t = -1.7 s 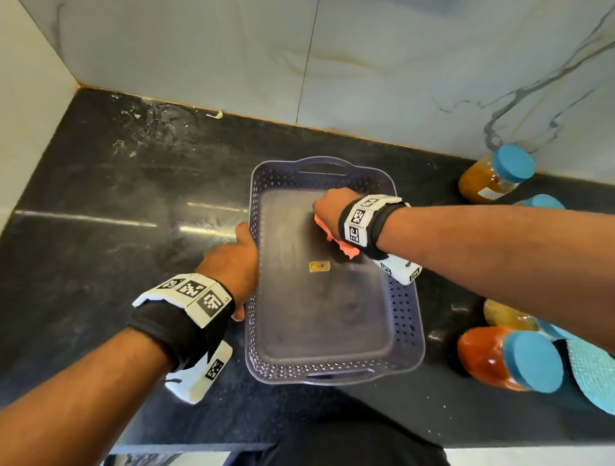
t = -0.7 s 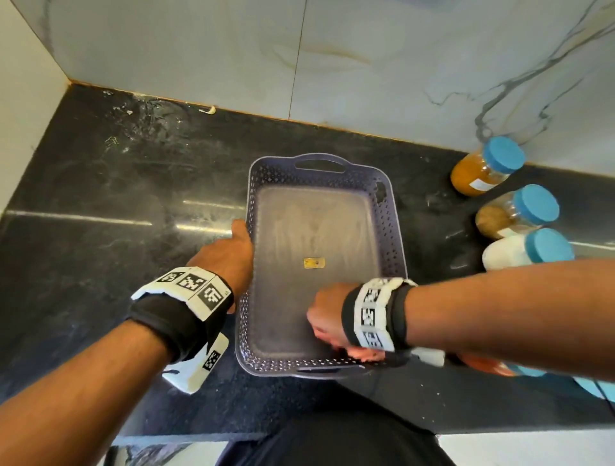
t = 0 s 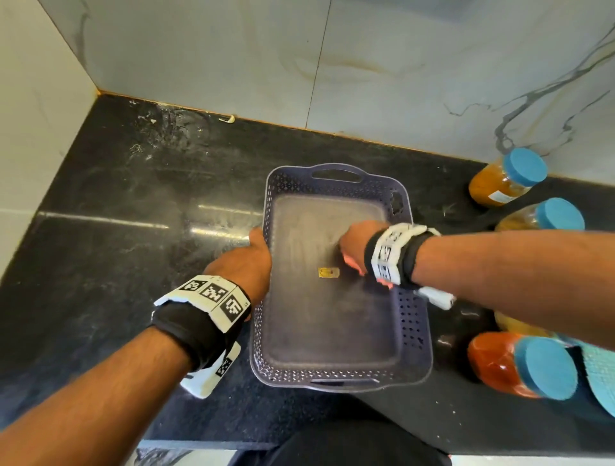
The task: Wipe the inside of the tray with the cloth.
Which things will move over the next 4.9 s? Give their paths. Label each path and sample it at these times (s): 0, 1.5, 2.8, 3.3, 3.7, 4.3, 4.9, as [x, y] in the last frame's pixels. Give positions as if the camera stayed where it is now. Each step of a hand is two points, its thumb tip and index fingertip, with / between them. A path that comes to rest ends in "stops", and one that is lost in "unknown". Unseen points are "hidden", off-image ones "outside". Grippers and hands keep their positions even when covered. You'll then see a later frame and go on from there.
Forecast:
orange cloth: [363, 271] [275, 244] [324, 300] [282, 209] [280, 224] [283, 209] [283, 241]
left hand: [249, 280]/[256, 248] [252, 273]/[255, 260] [263, 271]/[258, 260] [264, 257]/[282, 240] [264, 254]/[279, 240] [263, 251]/[279, 238] [261, 241]/[273, 250]
right hand: [359, 263]/[360, 262] [284, 229]/[276, 223] [328, 285]/[332, 287] [279, 202]/[284, 203] [284, 213]/[282, 212] [284, 199]/[289, 196] [281, 232]/[285, 231]

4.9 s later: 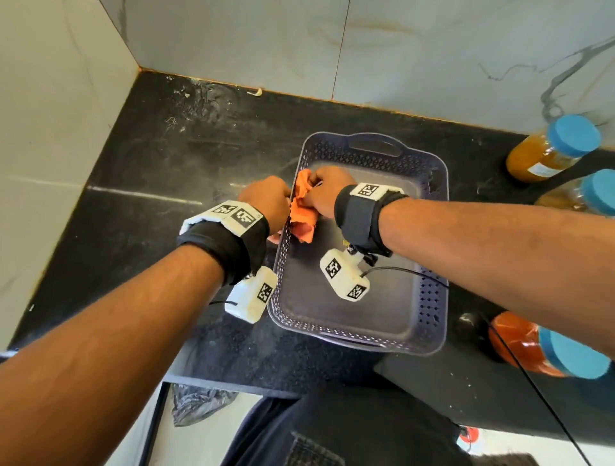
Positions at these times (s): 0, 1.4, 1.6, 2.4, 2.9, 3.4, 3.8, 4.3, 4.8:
purple perforated plastic tray: [363, 243] [375, 235] [381, 227] [369, 236] [360, 233] [356, 237] [365, 240] stops
orange cloth: [303, 208] [323, 324] [357, 320] [357, 319] [312, 316] [323, 292] [308, 307] [308, 317] [343, 345]
left hand: [281, 207]/[293, 216] [290, 218]/[286, 203] [296, 224]/[294, 208] [285, 247]/[277, 246] [273, 238]/[268, 236] [261, 213]/[251, 209] [268, 289]/[262, 287] [257, 254]/[238, 256] [262, 295]/[256, 285]
right hand: [302, 199]/[305, 198] [318, 299]/[316, 312] [347, 297]/[350, 308] [341, 303]/[342, 318] [310, 295]/[292, 305] [319, 282]/[312, 281] [303, 289]/[296, 297] [309, 301]/[314, 312] [338, 321]/[340, 335]

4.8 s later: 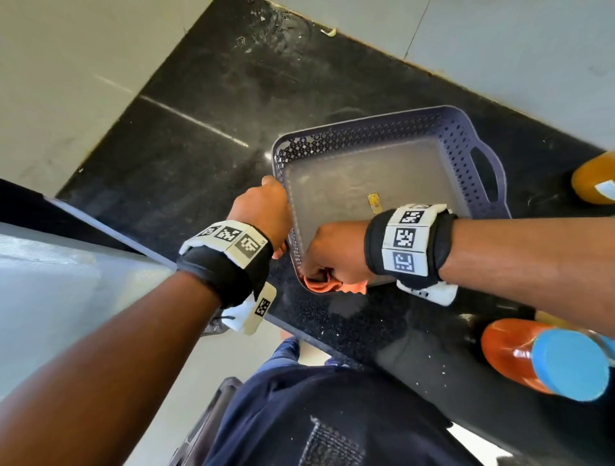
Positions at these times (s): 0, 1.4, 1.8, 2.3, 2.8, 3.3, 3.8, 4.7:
purple perforated plastic tray: [384, 195] [360, 188] [350, 175] [319, 174] [319, 179] [330, 173] [335, 173] [332, 168]
orange cloth: [332, 283] [298, 256] [432, 255] [352, 256] [414, 224] [374, 275] [365, 255] [327, 223]
left hand: [274, 219]/[270, 206] [256, 183]/[249, 170] [254, 159]/[243, 143] [263, 194]/[225, 203] [260, 211]/[244, 206] [270, 208]/[257, 198] [267, 205]/[252, 195] [275, 205]/[248, 189]
right hand: [335, 262]/[332, 273] [301, 234]/[288, 249] [434, 240]/[426, 254] [348, 262]/[337, 256] [407, 223]/[429, 214] [379, 254]/[381, 264] [365, 243]/[361, 250] [335, 211]/[337, 220]

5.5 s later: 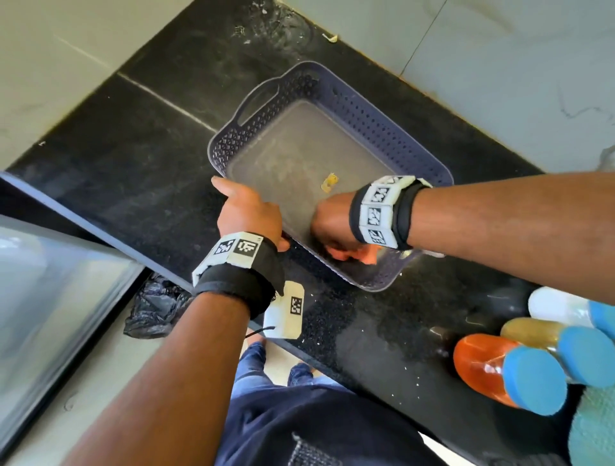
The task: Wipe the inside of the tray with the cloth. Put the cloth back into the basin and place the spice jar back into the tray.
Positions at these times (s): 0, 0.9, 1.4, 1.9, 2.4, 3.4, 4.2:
purple perforated plastic tray: [326, 175] [347, 189] [376, 199] [381, 200] stops
orange cloth: [353, 253] [409, 202] [443, 227] [503, 235] outside outside outside
blue-lidded jar of red spice: [508, 373] [508, 373] [508, 373] [508, 373] [508, 373] [508, 373] [515, 360]
left hand: [258, 205]/[219, 183] [249, 150]/[252, 127] [318, 138]/[303, 132] [461, 176]/[469, 170] outside [594, 347]/[566, 325] [515, 399]/[538, 334]
right hand: [345, 244]/[353, 247] [418, 209]/[409, 205] [448, 225]/[455, 232] [579, 230]/[523, 215] outside outside [592, 391]/outside

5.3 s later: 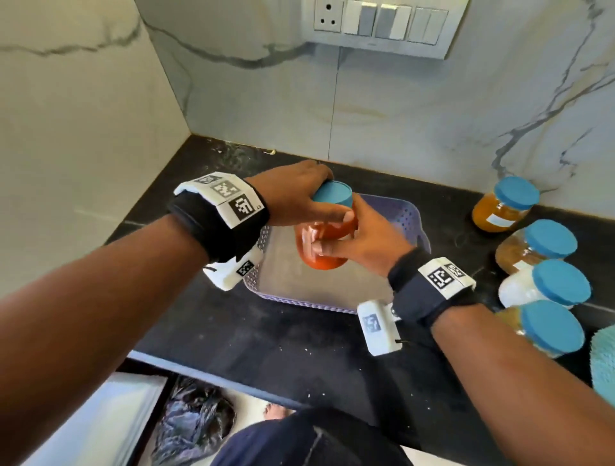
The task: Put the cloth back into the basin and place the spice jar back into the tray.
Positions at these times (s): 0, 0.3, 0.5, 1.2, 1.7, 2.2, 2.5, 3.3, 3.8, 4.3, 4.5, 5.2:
blue-lidded jar of red spice: [326, 227] [294, 203] [290, 207] [295, 211] [295, 211] [295, 211] [295, 211] [289, 208] [299, 205] [312, 202] stops
blue-lidded jar of tan spice: [540, 329] [540, 329] [540, 329] [540, 329] [531, 331] [513, 289] [455, 282] [338, 215] stops
blue-lidded jar of white powder: [544, 285] [544, 285] [544, 285] [544, 285] [544, 285] [544, 285] [544, 285] [544, 285] [544, 285] [541, 290] [534, 290] [445, 235]
left hand: [351, 212]/[331, 188] [267, 191]/[262, 175] [243, 209]/[245, 197] [469, 276]/[453, 275] [519, 335]/[529, 293] [581, 299]/[504, 253] [511, 255]/[447, 234] [285, 196]/[278, 177] [324, 191]/[320, 175] [484, 232]/[483, 233] [517, 242]/[515, 240] [477, 246]/[478, 197]
right hand: [316, 250]/[328, 203] [281, 222]/[306, 187] [284, 232]/[306, 194] [584, 311]/[604, 302] [502, 359]/[543, 321] [466, 316]/[504, 269] [421, 298]/[454, 252] [323, 236]/[349, 201] [345, 230]/[365, 199] [540, 305]/outside [528, 306]/[577, 282] [460, 274]/[482, 218]

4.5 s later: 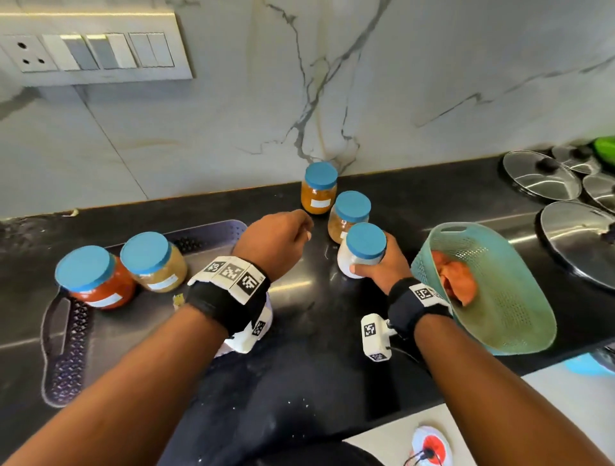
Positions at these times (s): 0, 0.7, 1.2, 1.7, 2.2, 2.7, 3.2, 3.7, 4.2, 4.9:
blue-lidded jar of white powder: [361, 251] [248, 245] [176, 244] [143, 274] [155, 242] [143, 265] [188, 253] [183, 257] [188, 251] [188, 251]
blue-lidded jar of brown spice: [348, 215] [348, 215] [348, 215] [348, 215] [348, 215] [348, 215] [348, 215] [348, 215] [348, 217] [300, 223]
left hand: [306, 229]/[308, 225] [255, 254]/[247, 205] [173, 221]/[159, 207] [129, 243]/[163, 222] [165, 231]/[156, 210] [141, 249]/[174, 210] [167, 238]/[173, 184] [133, 247]/[142, 203] [265, 213]/[274, 194] [309, 264]/[283, 198]
right hand: [353, 270]/[380, 234] [261, 282]/[269, 219] [162, 292]/[177, 219] [136, 308]/[136, 253] [133, 293]/[172, 218] [152, 302]/[161, 230] [193, 272]/[207, 222] [204, 277]/[208, 225] [341, 224]/[355, 178] [291, 233]/[306, 193]

